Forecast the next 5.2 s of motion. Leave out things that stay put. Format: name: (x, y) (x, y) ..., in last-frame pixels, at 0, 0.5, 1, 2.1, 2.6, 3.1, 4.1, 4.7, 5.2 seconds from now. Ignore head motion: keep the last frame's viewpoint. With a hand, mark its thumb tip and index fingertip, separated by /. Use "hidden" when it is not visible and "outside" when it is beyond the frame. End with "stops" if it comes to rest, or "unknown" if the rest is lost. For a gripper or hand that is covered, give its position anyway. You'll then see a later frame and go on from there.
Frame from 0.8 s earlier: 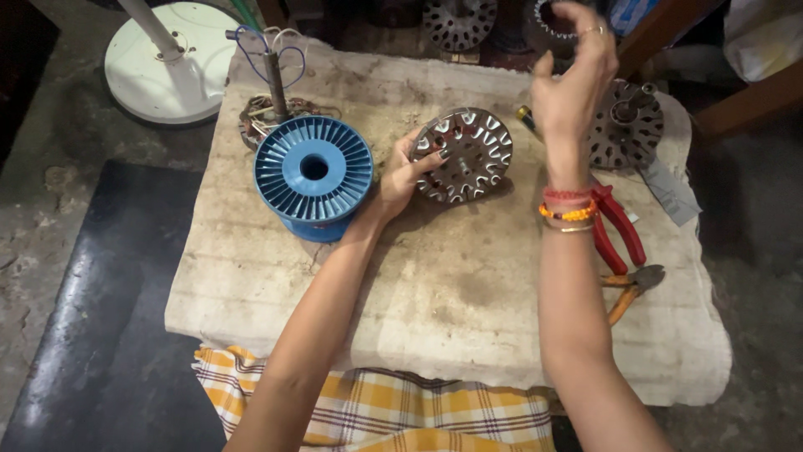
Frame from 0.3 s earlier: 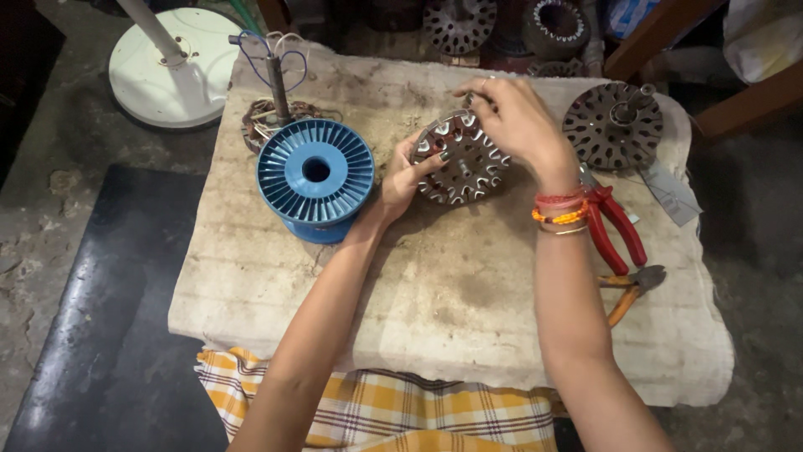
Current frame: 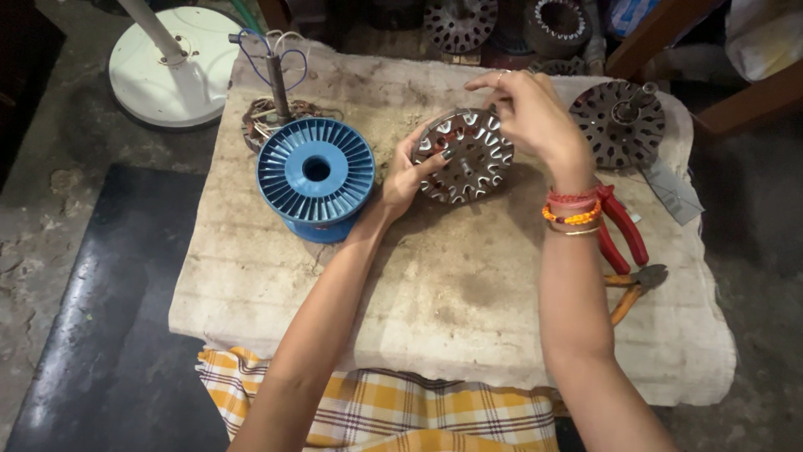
left hand: (448, 161)/(448, 121) (446, 153)/(456, 128) (445, 152)/(455, 128) (441, 150)/(452, 134) (439, 146)/(452, 129) (438, 145)/(450, 120) (439, 155)/(447, 128) stops
right hand: (505, 115)/(473, 85) (473, 99)/(446, 70) (496, 89)/(485, 64) (477, 127)/(461, 83) (488, 104)/(474, 82) (459, 82)/(454, 71) (477, 128)/(470, 81) (490, 110)/(477, 80) (462, 92)/(451, 69)

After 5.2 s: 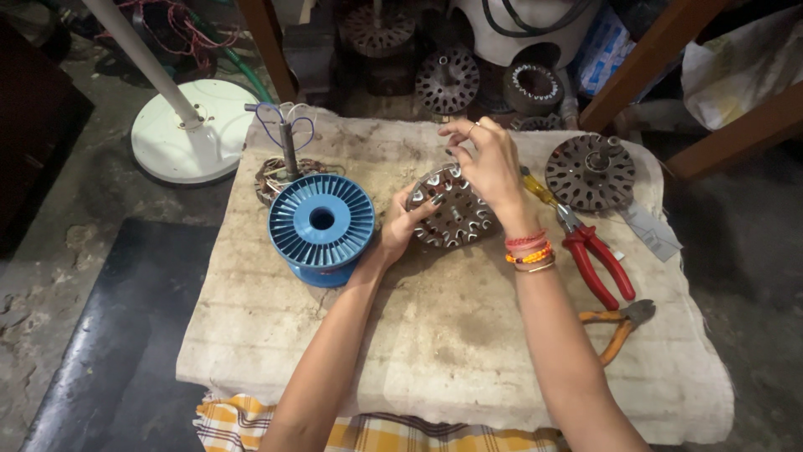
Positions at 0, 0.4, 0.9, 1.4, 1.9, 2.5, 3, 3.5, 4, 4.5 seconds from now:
right hand: (451, 149)/(441, 130) (455, 142)/(451, 126) (485, 139)/(480, 122) (473, 164)/(446, 139) (466, 159)/(458, 134) (454, 138)/(453, 120) (450, 143)/(448, 130) (468, 154)/(475, 146) (476, 169)/(479, 164) (546, 171)/(544, 155)

